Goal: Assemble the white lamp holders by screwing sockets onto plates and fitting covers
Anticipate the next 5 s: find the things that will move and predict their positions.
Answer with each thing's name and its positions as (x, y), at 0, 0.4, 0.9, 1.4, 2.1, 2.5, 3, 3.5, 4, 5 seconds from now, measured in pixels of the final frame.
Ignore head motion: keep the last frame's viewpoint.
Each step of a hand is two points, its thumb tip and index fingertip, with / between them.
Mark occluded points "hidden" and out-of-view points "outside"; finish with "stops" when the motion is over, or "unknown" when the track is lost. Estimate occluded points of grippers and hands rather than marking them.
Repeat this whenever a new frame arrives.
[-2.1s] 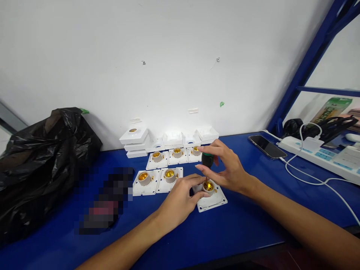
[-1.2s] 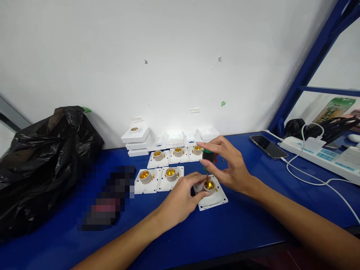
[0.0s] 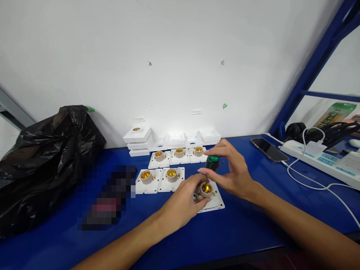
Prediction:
green and black screwdriver: (211, 168) (210, 168) (210, 166) (206, 165) (209, 165) (206, 165) stops
right hand: (201, 170)/(202, 155) (204, 169)/(199, 156) (202, 168)/(199, 151) (203, 166)/(198, 151) (201, 167)/(202, 151) (203, 165)/(198, 151) (205, 162)/(196, 150) (204, 165)/(199, 152) (202, 160)/(201, 147) (207, 156)/(196, 147)

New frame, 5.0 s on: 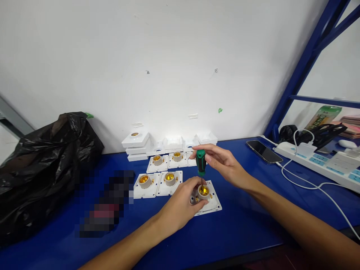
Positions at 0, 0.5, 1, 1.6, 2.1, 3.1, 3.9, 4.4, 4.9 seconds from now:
right hand: (203, 159)/(192, 151) (203, 159)/(193, 152) (199, 168)/(195, 154) (198, 168)/(200, 153) (201, 165)/(202, 154) (198, 169)/(195, 151) (199, 166)/(201, 153) (203, 165)/(197, 152) (199, 168)/(196, 153)

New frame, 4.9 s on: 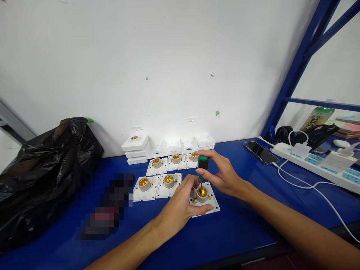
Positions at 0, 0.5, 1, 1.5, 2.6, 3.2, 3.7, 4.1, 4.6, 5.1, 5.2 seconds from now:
left hand: (209, 205)/(202, 188) (197, 179)/(194, 191) (196, 181)/(198, 180) (205, 205)/(202, 186) (201, 201)/(200, 188) (205, 206)/(203, 187) stops

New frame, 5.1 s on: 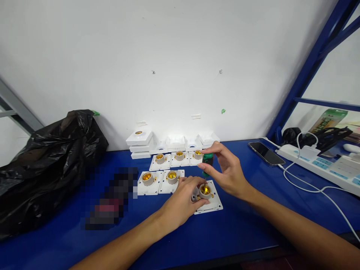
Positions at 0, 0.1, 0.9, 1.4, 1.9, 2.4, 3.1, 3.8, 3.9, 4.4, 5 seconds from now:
left hand: (208, 203)/(207, 186) (209, 204)/(207, 186) (207, 203)/(208, 188) (210, 201)/(203, 191) (210, 200)/(208, 197) (210, 197)/(208, 200) (209, 195)/(206, 201) (209, 197)/(208, 187) (209, 196)/(208, 187) (209, 197)/(208, 186) (209, 198)/(209, 184)

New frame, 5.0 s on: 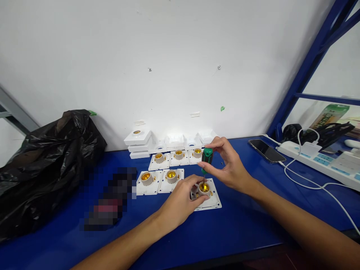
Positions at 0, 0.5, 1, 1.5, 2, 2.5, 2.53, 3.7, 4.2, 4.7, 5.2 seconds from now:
left hand: (209, 196)/(209, 183) (209, 196)/(208, 185) (209, 196)/(209, 185) (209, 197)/(208, 184) (208, 196)/(208, 186) (209, 197)/(207, 184) (209, 197)/(206, 183) (207, 197)/(204, 175) (207, 198)/(203, 177) (207, 199)/(205, 184) (208, 198)/(206, 183)
right hand: (199, 164)/(205, 151) (198, 165)/(201, 152) (207, 158)/(195, 145) (200, 171)/(201, 154) (202, 167)/(197, 153) stops

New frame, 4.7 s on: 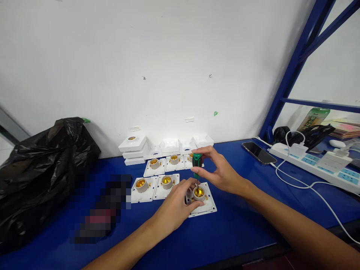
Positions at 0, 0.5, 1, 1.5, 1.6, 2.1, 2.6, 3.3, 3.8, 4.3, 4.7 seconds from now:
green and black screwdriver: (197, 167) (195, 168) (196, 170) (196, 170) (196, 169) (197, 169) (197, 169) (205, 168) (222, 160) (216, 147) (215, 147)
right hand: (194, 170)/(191, 155) (193, 172)/(191, 157) (193, 174)/(189, 156) (196, 170)/(189, 156) (196, 170)/(189, 155) (196, 172)/(190, 158) (195, 170)/(193, 156) (203, 167)/(204, 153) (225, 151)/(228, 137) (212, 143)/(211, 135) (211, 143)/(211, 135)

